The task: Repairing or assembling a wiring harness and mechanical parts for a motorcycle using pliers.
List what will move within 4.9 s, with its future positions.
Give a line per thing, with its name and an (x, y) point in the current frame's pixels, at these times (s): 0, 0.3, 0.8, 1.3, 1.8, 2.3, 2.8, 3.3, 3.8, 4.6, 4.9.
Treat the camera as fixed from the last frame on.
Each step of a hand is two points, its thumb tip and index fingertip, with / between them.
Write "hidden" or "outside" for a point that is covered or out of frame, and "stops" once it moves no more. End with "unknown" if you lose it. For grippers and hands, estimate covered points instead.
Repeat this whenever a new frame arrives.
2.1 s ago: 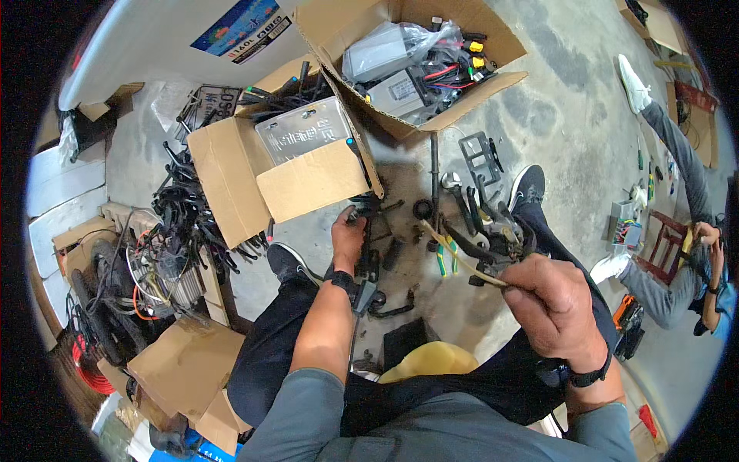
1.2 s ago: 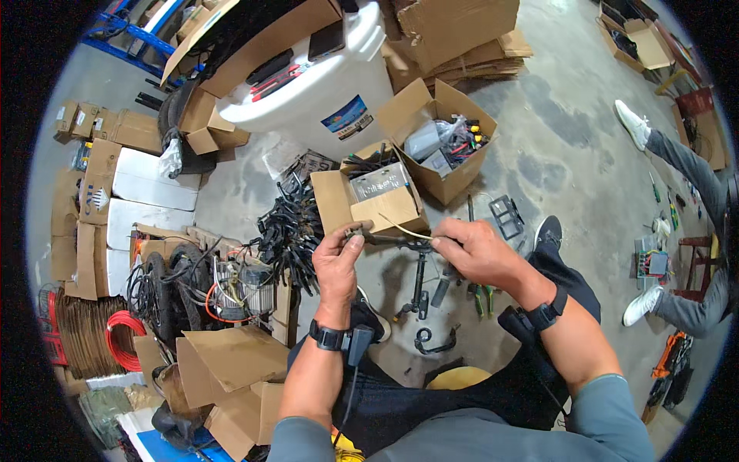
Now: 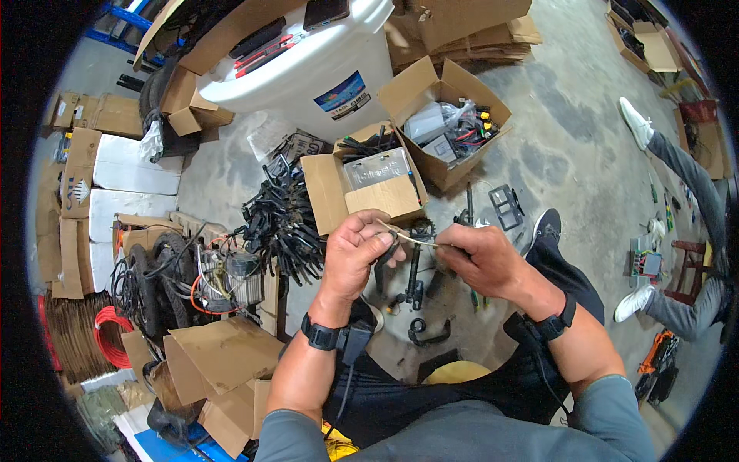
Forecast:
bunch of brake levers strung on a yellowish wire: (434, 246) (433, 247) (426, 245) (418, 241) (422, 247) (428, 247) (425, 231) (417, 236) (450, 228) (469, 225) (473, 223)
black brake lever: (383, 256) (395, 253) (390, 255) (384, 250) (401, 258) hidden hidden hidden hidden hidden hidden
left hand: (389, 235)/(389, 219) (392, 231)/(392, 212) (398, 234)/(402, 231) (381, 224)/(388, 217) (407, 231)/(413, 225) (419, 240)/(417, 234) (411, 240)/(408, 237) (418, 246)/(415, 242) (321, 196)/(329, 195) (321, 195)/(326, 193) (398, 246)/(395, 246)
right hand: (442, 253)/(447, 249) (437, 254)/(439, 245) (432, 255)/(437, 240) (427, 245)/(432, 243) (431, 242)/(436, 239) (431, 250)/(433, 233) (443, 244)/(442, 235) (423, 255)/(427, 247) (455, 224)/(465, 227) (476, 210)/(485, 212) (486, 204)/(489, 210)

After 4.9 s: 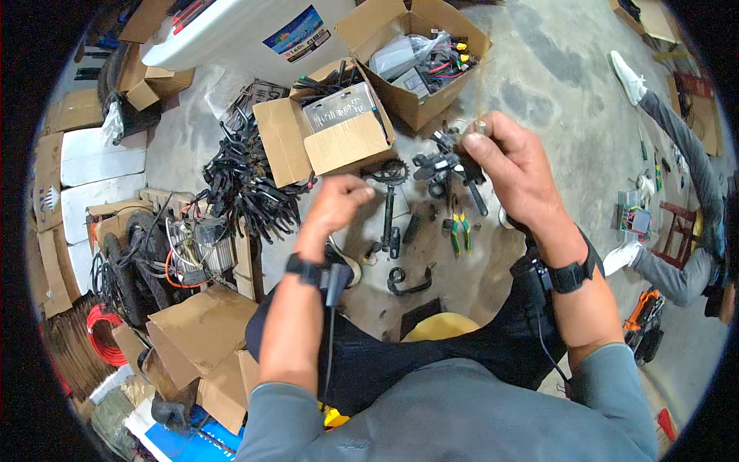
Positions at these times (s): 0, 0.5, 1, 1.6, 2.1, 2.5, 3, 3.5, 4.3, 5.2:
bunch of brake levers strung on a yellowish wire: (453, 164) (483, 154) (504, 140) (472, 199) (430, 252) (433, 235) (434, 222) (429, 220) (412, 223) (393, 216)
black brake lever: hidden hidden (384, 193) (351, 211) (330, 208) (336, 187) (342, 173) (359, 189) (385, 214) hidden
left hand: (369, 192)/(366, 192) (387, 179)/(386, 179) (397, 197)/(396, 202) (352, 210)/(353, 197) (327, 206)/(329, 187) (339, 193)/(336, 173) (343, 192)/(342, 173) (351, 203)/(351, 186) (392, 208)/(391, 192) (378, 207)/(375, 208)
right hand: (469, 141)/(473, 149) (532, 154)/(535, 168) (560, 122)/(551, 128) (469, 150)/(468, 153) (415, 236)/(413, 226) (420, 216)/(419, 208) (425, 214)/(426, 207) (421, 208)/(426, 203) (411, 221)/(406, 195) (403, 217)/(404, 204)

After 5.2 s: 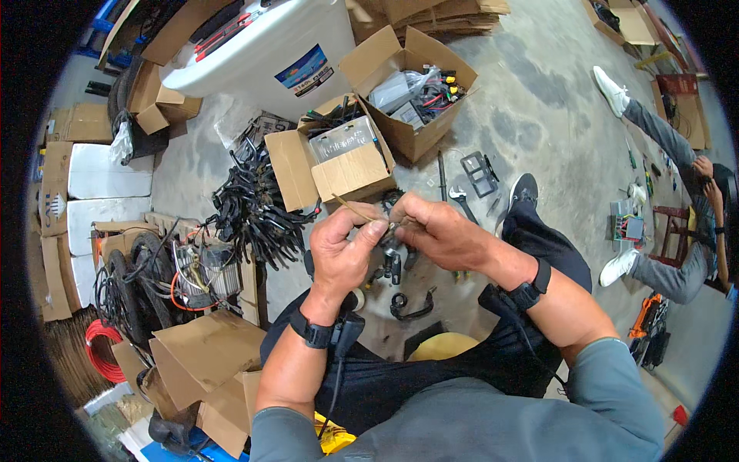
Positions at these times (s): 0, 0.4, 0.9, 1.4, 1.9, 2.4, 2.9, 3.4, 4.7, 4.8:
bunch of brake levers strung on a yellowish wire: (393, 231) (380, 208) (387, 218) (383, 234) (371, 238) (367, 205) (386, 237) (368, 223) (357, 250) (358, 250)
left hand: (379, 223)/(377, 224) (354, 212)/(356, 212) (341, 209)/(346, 210) (326, 228)/(340, 222) (285, 225)/(302, 222) (272, 208)/(285, 203) (305, 231)/(320, 227) (303, 240)/(317, 233) (289, 245)/(306, 240) (289, 245)/(305, 240)
right hand: (401, 233)/(402, 221) (413, 230)/(403, 214) (418, 232)/(402, 201) (412, 243)/(385, 203) (403, 243)/(380, 207) (418, 212)/(414, 196) (411, 214)/(418, 199) (393, 225)/(388, 212) (382, 258)/(373, 249) (381, 257)/(372, 249)

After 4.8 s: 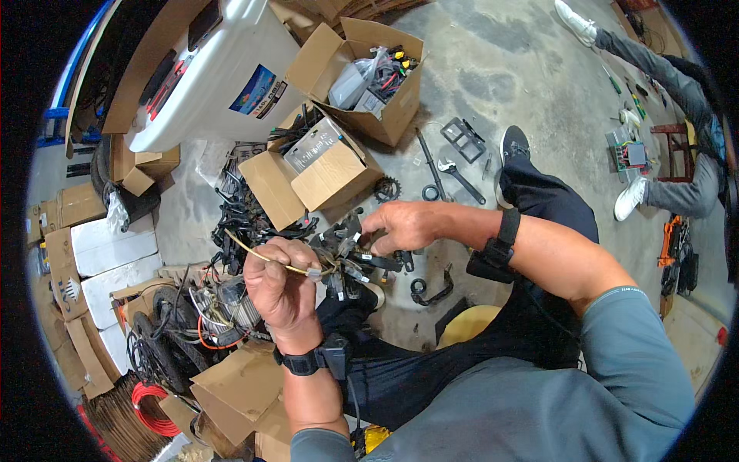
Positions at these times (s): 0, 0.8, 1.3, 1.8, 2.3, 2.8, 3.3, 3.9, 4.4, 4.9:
bunch of brake levers strung on a yellowish wire: (346, 252) (342, 233) (356, 220) (358, 206) (345, 206) (354, 218) (359, 215) (385, 205) (390, 194) (384, 209)
left hand: (270, 267)/(285, 258) (249, 261)/(262, 253) (260, 236)/(270, 231) (260, 221)/(268, 220) (246, 222)/(253, 223) (260, 220)/(266, 217) (286, 224)/(293, 223) (348, 231)/(348, 232) (343, 211)/(344, 211) (343, 212)/(349, 213)
right hand: (376, 251)/(368, 245) (379, 213)/(363, 216) (403, 209)/(395, 208) (410, 181)/(399, 181) (408, 182)/(386, 166) (418, 232)/(409, 218) (400, 193)/(410, 201) (403, 175)/(406, 178) (411, 170)/(414, 177) (400, 164)/(402, 173)

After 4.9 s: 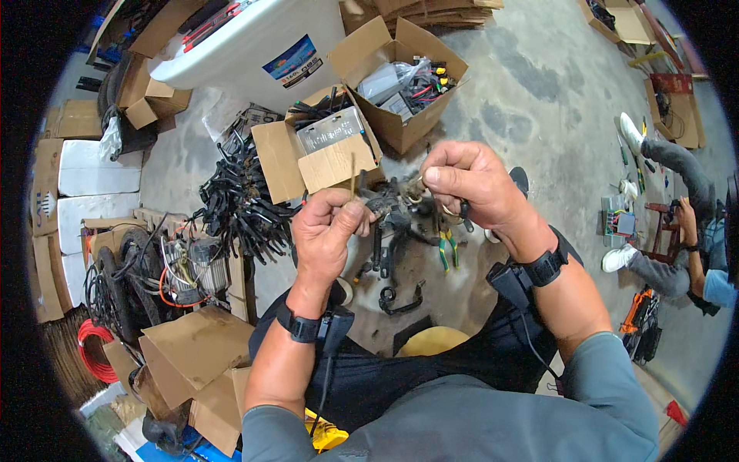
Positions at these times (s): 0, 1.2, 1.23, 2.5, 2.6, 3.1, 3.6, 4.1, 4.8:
bunch of brake levers strung on a yellowish wire: (398, 210) (410, 249) (411, 249) (375, 233) (374, 237) (378, 227) (376, 223) (375, 221) (375, 213)
left hand: (355, 202)/(359, 205) (401, 231)/(401, 228) (399, 230)/(399, 227) (345, 198)/(354, 199) (344, 200)/(354, 201) (350, 206)/(361, 206) (350, 198)/(361, 197) (345, 193)/(357, 190) (338, 186)/(351, 189)
right hand: (429, 173)/(426, 181) (374, 175)/(370, 185) (377, 171)/(371, 180) (387, 238)/(368, 207) (389, 241)/(369, 216) (389, 232)/(370, 210) (387, 236)/(360, 204) (381, 220)/(366, 201) (379, 202)/(381, 191)

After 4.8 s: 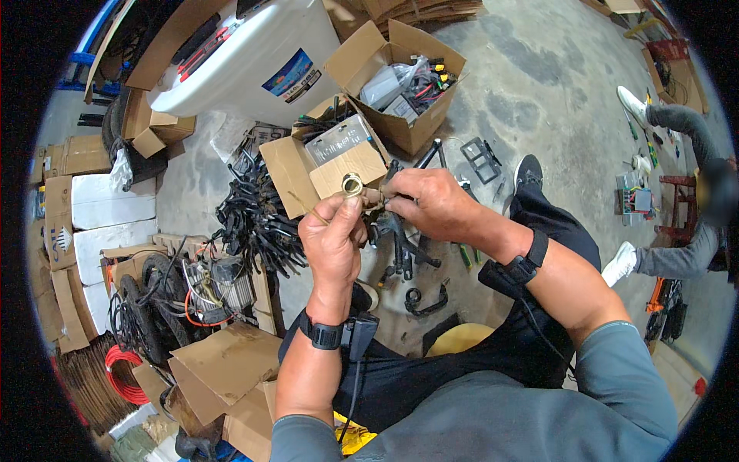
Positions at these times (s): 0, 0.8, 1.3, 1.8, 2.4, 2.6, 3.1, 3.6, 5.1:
bunch of brake levers strung on a yellowish wire: (390, 219) (386, 216) (389, 211) (395, 191) (403, 201) (398, 212) (391, 217) (389, 207) (396, 207)
left hand: (350, 197)/(363, 198) (359, 194)/(369, 187) (361, 189)/(369, 178) (328, 204)/(376, 208) (352, 183)/(380, 198) (370, 190)/(372, 227) (369, 196)/(376, 197) (355, 196)/(357, 193) (370, 199)/(375, 200)
right hand: (393, 208)/(394, 197) (387, 215)/(383, 201) (388, 200)/(380, 191) (408, 159)/(396, 156) (403, 187)/(389, 181) (394, 230)/(381, 199) (403, 238)/(376, 189) (416, 213)/(407, 190) (428, 193)/(423, 188)

